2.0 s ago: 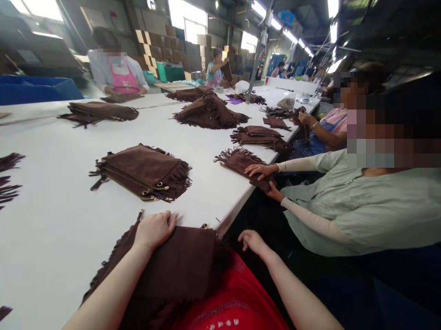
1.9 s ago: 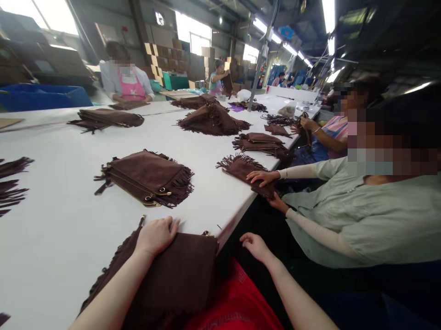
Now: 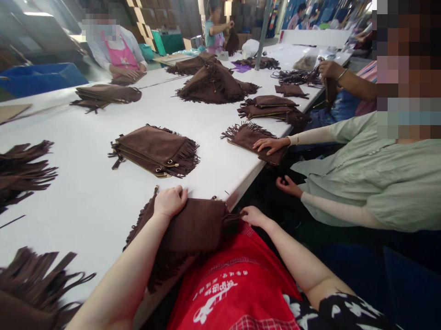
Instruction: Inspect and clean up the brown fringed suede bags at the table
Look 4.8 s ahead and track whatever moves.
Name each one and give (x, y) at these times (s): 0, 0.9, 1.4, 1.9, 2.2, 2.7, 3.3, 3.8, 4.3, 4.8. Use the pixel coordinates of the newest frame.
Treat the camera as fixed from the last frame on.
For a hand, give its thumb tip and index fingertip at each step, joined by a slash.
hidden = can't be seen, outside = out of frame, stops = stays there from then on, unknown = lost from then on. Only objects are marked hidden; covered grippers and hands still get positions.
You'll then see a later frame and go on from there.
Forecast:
right hand: (242, 220)/(240, 222) (229, 226)/(224, 222) (244, 221)/(239, 213) (243, 222)/(241, 224) (241, 223)/(237, 217) (239, 231)/(236, 231) (246, 221)/(244, 215) (245, 223)/(239, 224) (225, 233)/(221, 236) (255, 219)/(251, 219)

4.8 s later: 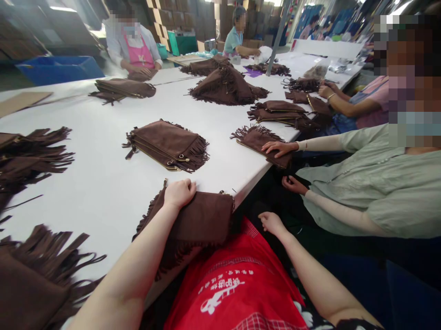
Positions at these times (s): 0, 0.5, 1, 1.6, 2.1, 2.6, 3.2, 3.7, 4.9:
brown fringed suede bag: (198, 218) (202, 207) (213, 203) (207, 214) (206, 212) (205, 212) (203, 216) (210, 204) (204, 214)
left hand: (195, 183)/(189, 188) (191, 183)/(185, 194) (197, 197)/(189, 203) (199, 190)/(190, 197) (199, 190)/(190, 197) (198, 190)/(190, 198) (197, 190)/(188, 199) (194, 192)/(188, 198) (198, 190)/(189, 199)
right hand: (260, 218)/(255, 218) (230, 225)/(228, 227) (249, 209)/(243, 208) (246, 209)/(244, 203) (252, 215)/(249, 216) (259, 209)/(255, 204) (255, 208)/(259, 195) (244, 208)/(240, 207) (263, 209)/(259, 213)

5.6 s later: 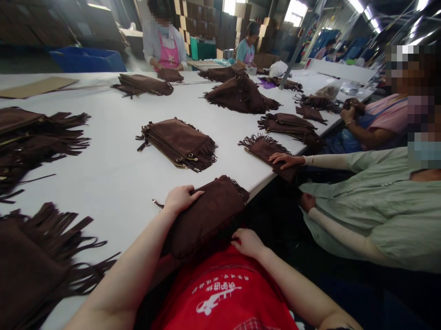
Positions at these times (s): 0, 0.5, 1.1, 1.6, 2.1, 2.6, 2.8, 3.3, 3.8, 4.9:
brown fringed suede bag: (205, 214) (206, 214) (214, 198) (215, 200) (217, 198) (216, 189) (216, 189) (219, 190) (235, 192) (225, 190)
left hand: (204, 191)/(193, 198) (203, 191)/(193, 197) (204, 180)/(198, 190) (205, 186)/(201, 192) (205, 186)/(202, 191) (202, 181)/(200, 188) (203, 181)/(201, 189) (207, 186)/(201, 194) (225, 191)/(224, 201) unknown
right hand: (232, 243)/(232, 241) (205, 260)/(210, 249) (240, 228)/(238, 216) (234, 235)/(231, 227) (246, 236)/(251, 237) (228, 223)/(227, 218) (226, 220)/(229, 222) (245, 219)/(245, 221) (257, 223)/(251, 212) unknown

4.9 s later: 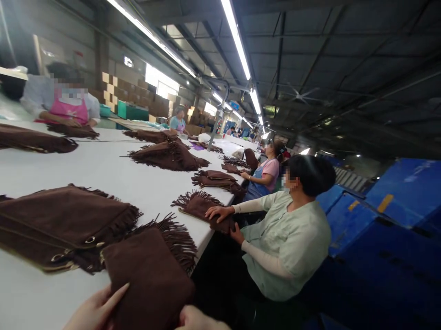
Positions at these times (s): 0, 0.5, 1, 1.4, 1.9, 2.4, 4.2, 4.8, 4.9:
brown fringed suede bag: (153, 281) (147, 281) (142, 287) (149, 282) (153, 277) (156, 255) hidden outside (125, 326)

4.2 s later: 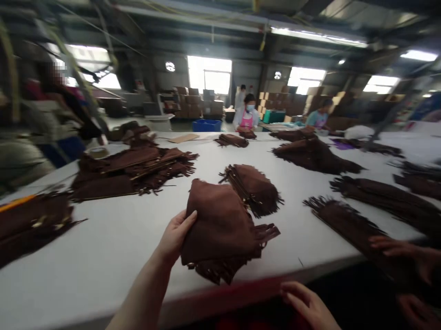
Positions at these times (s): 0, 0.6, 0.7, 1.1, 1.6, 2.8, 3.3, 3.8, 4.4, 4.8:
brown fringed suede bag: (218, 225) (269, 255) (271, 257) (289, 258) (287, 254) (282, 252) (284, 255) stops
left hand: (198, 212)/(204, 208) (258, 240)/(252, 241) (259, 237)/(256, 242) (274, 242)/(271, 222) (276, 242)/(272, 226) unknown
right hand: (293, 291)/(284, 287) (318, 286)/(307, 283) (323, 286)/(318, 281) (295, 317)/(295, 289) (277, 322)/(278, 301) (275, 298)/(277, 284) (296, 322)/(295, 323) (292, 305)/(283, 297) outside (298, 313)/(293, 292)

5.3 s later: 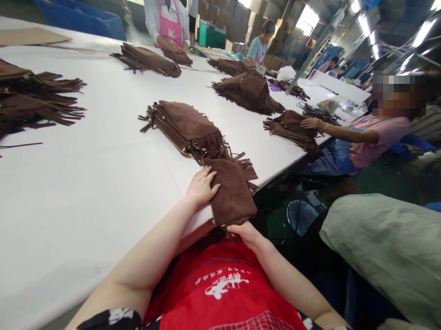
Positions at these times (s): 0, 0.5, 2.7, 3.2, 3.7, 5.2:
right hand: (225, 228)/(224, 228) (238, 237)/(239, 238) (227, 224)/(228, 211) unknown

